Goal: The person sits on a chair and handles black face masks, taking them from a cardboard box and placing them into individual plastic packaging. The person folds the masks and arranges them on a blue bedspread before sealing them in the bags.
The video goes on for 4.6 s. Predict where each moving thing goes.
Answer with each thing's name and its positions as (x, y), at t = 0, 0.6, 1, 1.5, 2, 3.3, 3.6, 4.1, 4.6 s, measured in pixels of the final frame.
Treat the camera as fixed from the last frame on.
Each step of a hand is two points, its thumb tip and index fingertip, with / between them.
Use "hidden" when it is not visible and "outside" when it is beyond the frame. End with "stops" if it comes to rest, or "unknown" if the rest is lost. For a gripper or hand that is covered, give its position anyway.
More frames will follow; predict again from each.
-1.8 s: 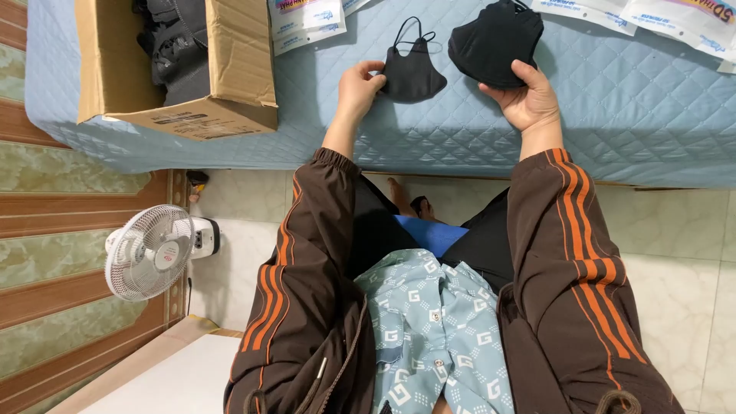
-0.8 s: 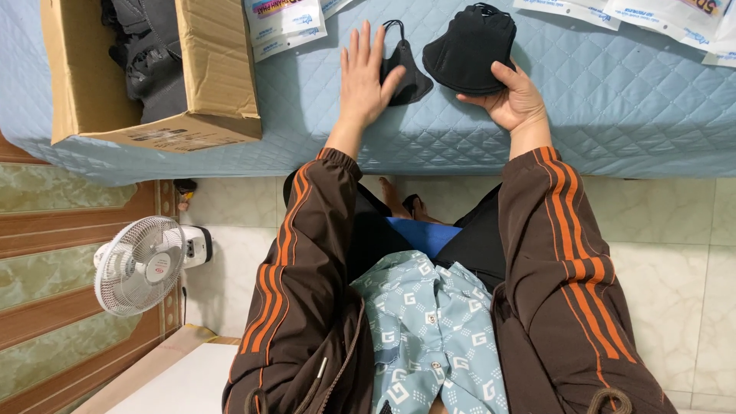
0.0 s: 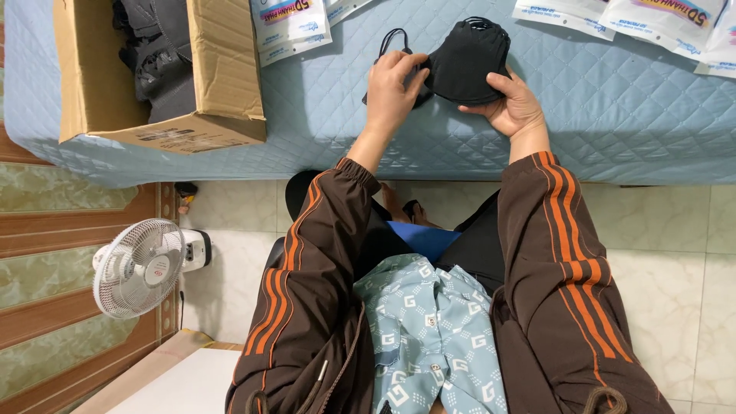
left hand: (425, 69)/(425, 58) (426, 77)/(420, 79) (418, 76)/(419, 82) (422, 76)/(419, 79) (422, 81)/(416, 83) (369, 90)/(369, 93) (392, 100)/(367, 66) (396, 111)/(367, 65) (424, 85)/(411, 51)

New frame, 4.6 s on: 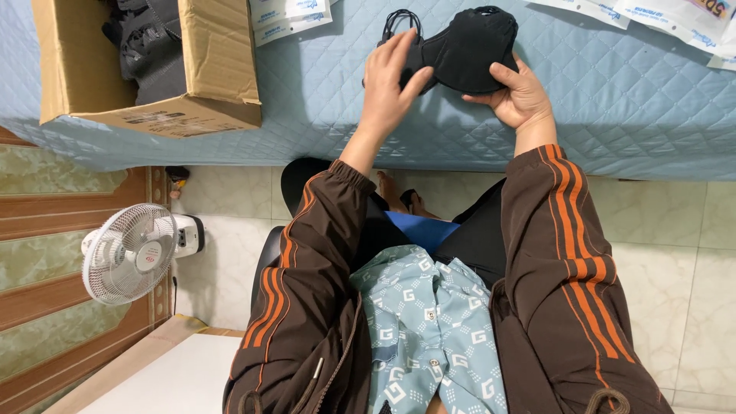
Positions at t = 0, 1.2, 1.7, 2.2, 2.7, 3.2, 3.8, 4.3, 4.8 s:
black face mask: hidden (422, 26) (397, 62) (402, 68) stops
left hand: (428, 69)/(415, 32) (375, 39)/(378, 27) (361, 71)/(363, 62) (366, 74)/(370, 68) (421, 72)/(416, 37) (433, 81)/(417, 40) (410, 96)/(364, 38) (400, 97)/(358, 38) (435, 75)/(425, 44)

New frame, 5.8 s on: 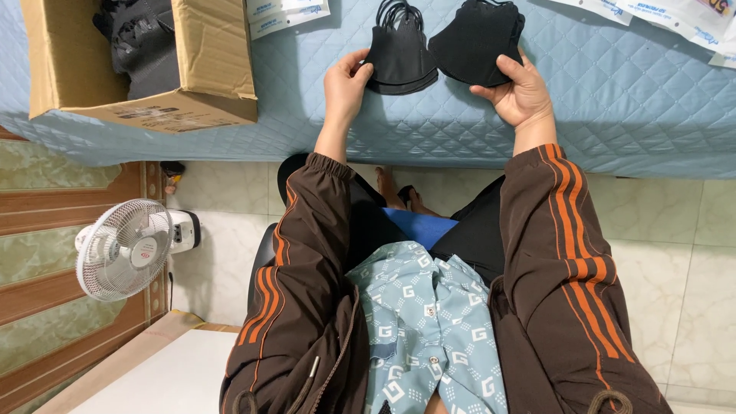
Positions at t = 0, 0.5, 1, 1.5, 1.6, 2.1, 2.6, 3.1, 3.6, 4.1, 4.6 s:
black face mask: hidden hidden hidden hidden hidden (450, 39) (392, 49) (398, 57) (404, 61) stops
left hand: (369, 65)/(369, 50) (371, 67)/(370, 50) (364, 64)/(353, 44) (425, 65)/(416, 39) (434, 72)/(424, 42) (428, 64)/(428, 63) (359, 63)/(358, 52) (369, 71)/(365, 55) (400, 95)/(363, 36) (422, 96)/(413, 37) (407, 64)/(413, 38)
right hand: (499, 58)/(498, 38) (505, 53)/(494, 40) (498, 59)/(494, 35) (490, 67)/(491, 40) (489, 67)/(490, 39) (487, 69)/(491, 41) (493, 63)/(494, 40) (495, 63)/(496, 39) (496, 62)/(494, 40) (504, 54)/(493, 41) (499, 57)/(491, 37)

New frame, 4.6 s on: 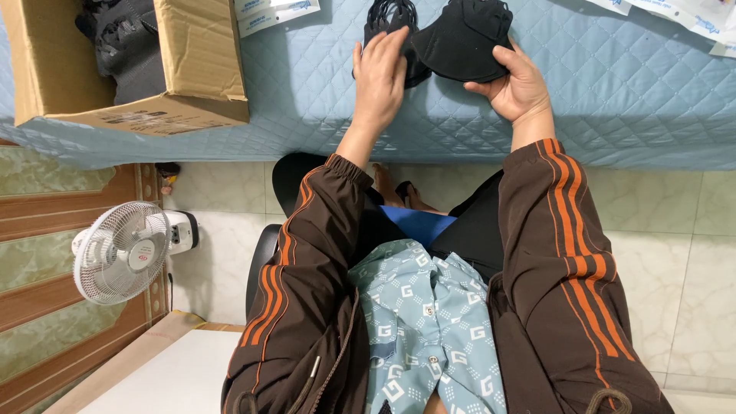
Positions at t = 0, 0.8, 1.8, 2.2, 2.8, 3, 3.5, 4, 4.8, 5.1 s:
stack of black face masks: (465, 39) (475, 46) (472, 39) (471, 39) (470, 40) (470, 42) (470, 41) (468, 41) (429, 64) (432, 65)
black face mask: hidden (432, 24) (382, 51) (383, 38) (393, 56) (388, 61) stops
left hand: (400, 57)/(406, 31) (390, 42)/(389, 37) (343, 60)/(345, 53) (346, 54)/(347, 44) (359, 68)/(358, 60) (379, 63)/(377, 47) (378, 30)/outside (389, 91)/(344, 33) (389, 97)/(350, 39) (390, 101)/(345, 39)
right hand: (495, 48)/(486, 27) (489, 54)/(486, 29) (495, 50)/(491, 26) (495, 49)/(490, 28) (495, 49)/(489, 30) (495, 51)/(488, 30) (496, 51)/(488, 28) (495, 52)/(486, 27) (459, 66)/(448, 44) (460, 67)/(447, 46)

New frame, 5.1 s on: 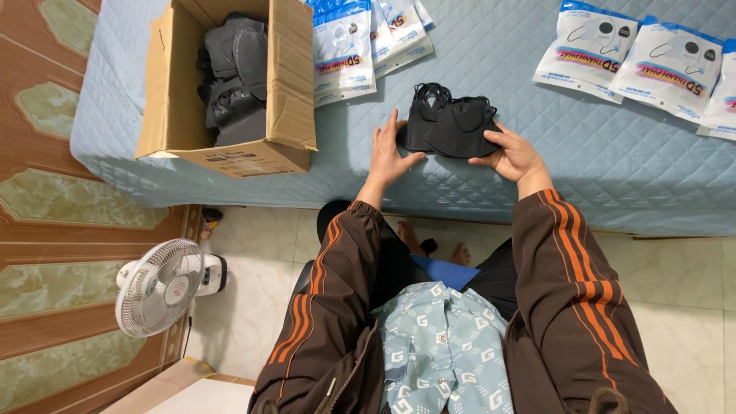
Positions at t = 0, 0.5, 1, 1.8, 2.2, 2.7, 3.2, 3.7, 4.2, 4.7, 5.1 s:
stack of black face masks: (462, 129) (458, 131) (456, 129) (454, 130) (458, 129) (480, 116) (465, 128) (473, 122) (473, 124) (476, 122) (488, 111)
black face mask: hidden hidden hidden hidden hidden hidden hidden hidden hidden (465, 105) (418, 59)
left hand: (425, 156)/(393, 108) (419, 153)/(392, 109) (417, 153)/(392, 109) (421, 154)/(397, 110) (423, 153)/(400, 110) (431, 152)/(407, 114) (430, 151)/(402, 112) (423, 155)/(402, 114) (446, 139)/(434, 120) (439, 139)/(436, 135) (386, 107)/(382, 99)
right hand: (485, 131)/(475, 115) (482, 132)/(471, 120) (481, 131)/(468, 118) (482, 131)/(471, 120) (483, 129)/(470, 118) (501, 123)/(492, 109) (488, 130)/(478, 113) (496, 127)/(487, 113) (492, 130)/(486, 113) (494, 131)/(487, 115) (506, 120)/(503, 105)

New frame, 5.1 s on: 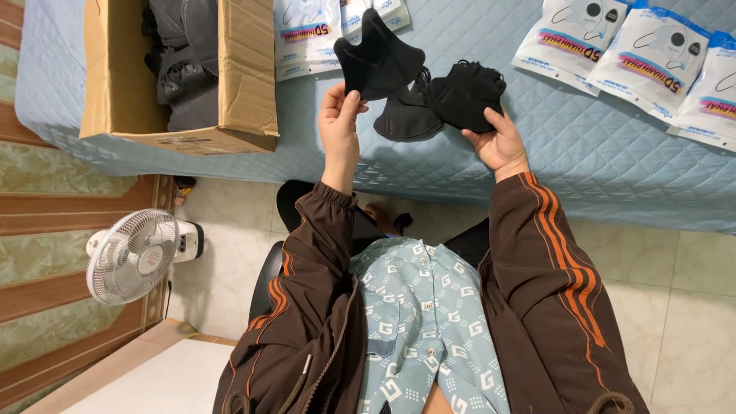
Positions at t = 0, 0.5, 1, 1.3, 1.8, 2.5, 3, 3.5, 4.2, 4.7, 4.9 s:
stack of black face masks: (468, 98) (471, 96) (473, 95) (470, 98) (460, 102) (456, 106) (459, 108) (469, 93) (469, 94) (458, 102) (452, 107)
black face mask: (378, 62) (400, 104) (406, 115) (407, 111) (407, 111) (407, 111) (407, 111) (407, 111) hidden hidden hidden
black face mask: hidden hidden hidden hidden hidden hidden (443, 105) (389, 65) (407, 112) stops
left hand: (356, 93)/(352, 83) (380, 123)/(379, 108) (383, 129)/(383, 111) (383, 122)/(366, 104) (396, 101)/(398, 66) (423, 116)/(416, 99) (413, 118)/(412, 115) (363, 92)/(359, 81) (377, 128)/(377, 111) (404, 146)/(378, 88) (405, 142)/(378, 88)
right hand: (486, 108)/(484, 91) (493, 107)/(490, 91) (495, 107)/(489, 95) (492, 107)/(484, 96) (481, 110)/(472, 95) (477, 117)/(472, 101) (475, 118)/(473, 99) (489, 107)/(484, 94) (488, 109)/(486, 92) (481, 112)/(476, 95) (477, 115)/(469, 97)

